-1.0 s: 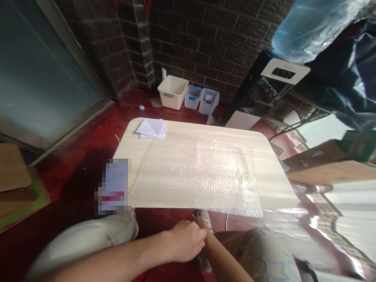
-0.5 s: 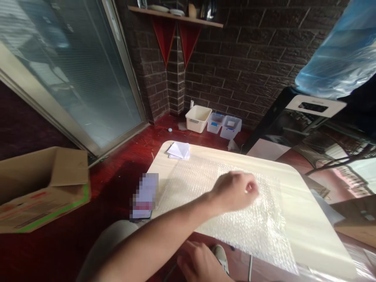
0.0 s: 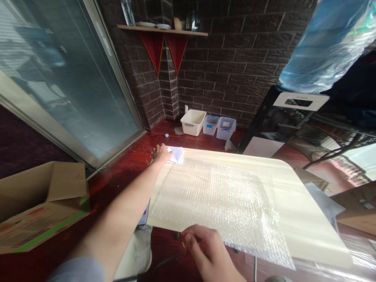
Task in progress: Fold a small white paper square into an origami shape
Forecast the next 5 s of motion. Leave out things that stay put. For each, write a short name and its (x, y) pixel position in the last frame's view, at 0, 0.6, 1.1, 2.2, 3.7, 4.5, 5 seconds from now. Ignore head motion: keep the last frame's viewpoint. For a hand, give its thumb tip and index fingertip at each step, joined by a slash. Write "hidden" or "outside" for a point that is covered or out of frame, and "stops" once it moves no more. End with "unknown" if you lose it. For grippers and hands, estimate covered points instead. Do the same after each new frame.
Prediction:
small white paper square: (175, 154) (180, 152) (225, 181) (213, 177) (211, 172) (208, 179) (207, 176)
left hand: (172, 150)/(168, 146) (178, 148)/(176, 148) (213, 180)/(211, 180) (209, 174)/(209, 177) (206, 170)/(206, 176) (204, 169)/(204, 176) (201, 165)/(200, 175)
right hand: (188, 237)/(181, 242) (201, 203)/(196, 211) (226, 174)/(225, 178) (220, 170)/(218, 177) (218, 169)/(218, 177) (215, 171)/(213, 178) (211, 175)/(212, 184)

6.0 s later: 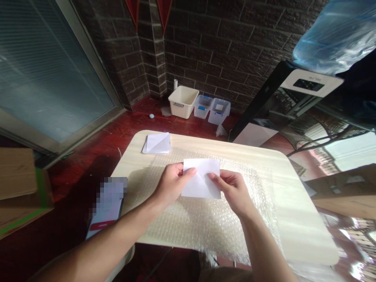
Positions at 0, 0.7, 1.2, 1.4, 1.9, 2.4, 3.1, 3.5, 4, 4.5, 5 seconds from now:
small white paper square: (201, 178) (207, 182) (200, 175) (200, 173) (194, 187) (198, 184) (198, 185) (198, 186) (198, 186) (199, 190) (197, 191)
left hand: (199, 169)/(197, 175) (190, 169)/(199, 170) (203, 178)/(200, 177) (203, 177)/(200, 176) (202, 175)/(199, 177) (202, 172)/(199, 174) (202, 173)/(199, 174) (202, 175)/(200, 174) (203, 174)/(200, 175) (202, 171)/(199, 176) (200, 170)/(198, 174)
right hand: (210, 173)/(206, 180) (220, 176)/(214, 176) (220, 171)/(211, 164) (211, 173)/(208, 181) (202, 183)/(205, 188) (206, 179)/(207, 182) (206, 178)/(207, 184) (207, 178)/(208, 184) (208, 177)/(208, 185) (209, 177)/(209, 186) (207, 179)/(207, 179)

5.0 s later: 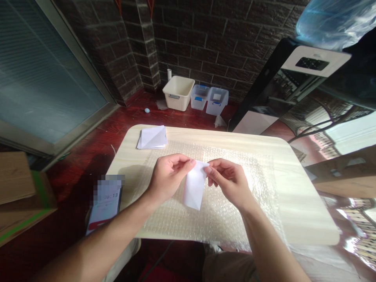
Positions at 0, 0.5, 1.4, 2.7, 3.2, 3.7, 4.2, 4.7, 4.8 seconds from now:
small white paper square: (195, 184) (195, 183) (195, 185) (202, 181) (203, 177) (204, 173) (206, 170) (210, 167) (211, 167)
left hand: (197, 163)/(195, 167) (197, 162)/(195, 168) (197, 163)/(196, 166) (201, 166)/(197, 176) (200, 167)/(198, 178) (200, 169)/(199, 178) (199, 172)/(199, 180) (202, 173)/(202, 180) (201, 172)/(202, 178)
right hand: (204, 171)/(205, 171) (205, 169)/(205, 175) (204, 169)/(206, 175) (212, 163)/(212, 172) (214, 161)/(214, 169) (217, 159)/(215, 166) (218, 158)/(217, 163) (222, 156)/(221, 160) (223, 156)/(221, 160)

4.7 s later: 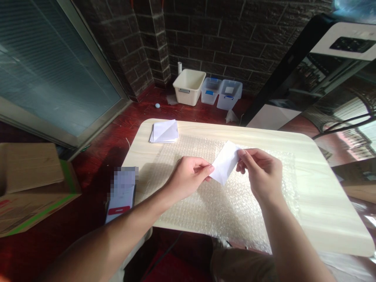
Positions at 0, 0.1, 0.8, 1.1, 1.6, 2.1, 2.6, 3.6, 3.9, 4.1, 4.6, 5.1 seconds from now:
small white paper square: (225, 163) (226, 163) (221, 166) (212, 179) (212, 180) (214, 182) (214, 187) (212, 184) (216, 179) (218, 175) (225, 168) (228, 166)
left hand: (216, 168)/(216, 175) (216, 168)/(216, 174) (218, 169)/(215, 177) (216, 163)/(214, 166) (216, 161)/(213, 167) (217, 162)/(215, 166) (218, 164)/(218, 169) (216, 162)/(213, 174) (218, 165)/(215, 177) (218, 165)/(214, 178) (220, 167)/(217, 182) (219, 169)/(213, 183)
right hand: (239, 151)/(237, 156) (240, 151)/(237, 156) (236, 153)/(234, 160) (222, 163)/(222, 170) (222, 166)/(221, 165) (223, 166)/(224, 170) (218, 169)/(219, 171) (222, 163)/(220, 169) (226, 159)/(224, 166) (228, 158)/(226, 163) (238, 152)/(235, 157) (242, 150)/(239, 155)

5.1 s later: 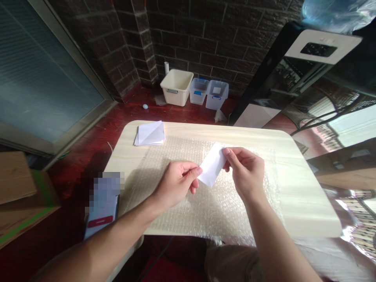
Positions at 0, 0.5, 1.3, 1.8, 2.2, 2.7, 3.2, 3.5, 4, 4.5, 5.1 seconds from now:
small white paper square: (212, 165) (204, 166) (202, 166) (201, 164) (199, 162) (198, 162) (200, 163) (199, 162) (202, 164) (200, 168) (201, 161)
left hand: (203, 169)/(199, 184) (206, 183)/(196, 153) (201, 179)/(201, 160) (204, 176)/(202, 164) (203, 174)/(202, 162) (190, 161)/(202, 163) (192, 157)/(195, 162) (187, 153)/(201, 159) (199, 160)/(199, 165) (196, 159)/(197, 163) (202, 173)/(195, 149)
right hand: (225, 150)/(223, 154) (216, 153)/(216, 159) (211, 155)/(211, 159) (207, 159)/(207, 157) (204, 161)/(205, 165) (207, 159)/(206, 168) (209, 157)/(210, 163) (210, 157)/(210, 162) (215, 152)/(208, 169) (204, 165)/(205, 176) (206, 161)/(205, 169)

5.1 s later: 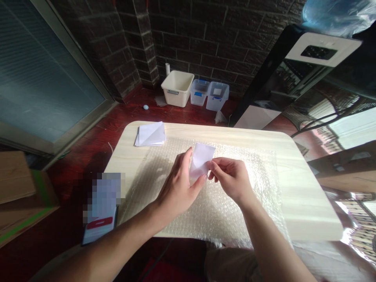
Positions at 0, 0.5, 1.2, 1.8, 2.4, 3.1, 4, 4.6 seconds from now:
small white paper square: (201, 162) (200, 168) (200, 161) (204, 162) (202, 166) (203, 168) (205, 172) (204, 174)
left hand: (202, 174)/(195, 150) (210, 177)/(205, 172) (194, 157)/(200, 163) (186, 152)/(202, 158) (199, 161)/(198, 166) (202, 167)/(202, 166) (199, 164)/(202, 165) (203, 173)/(204, 166)
right hand: (207, 162)/(205, 170) (199, 172)/(203, 178) (207, 162)/(212, 172) (210, 161)/(209, 170) (204, 166)/(206, 174) (205, 168)/(207, 175) (215, 169)/(204, 166) (204, 172)/(204, 171)

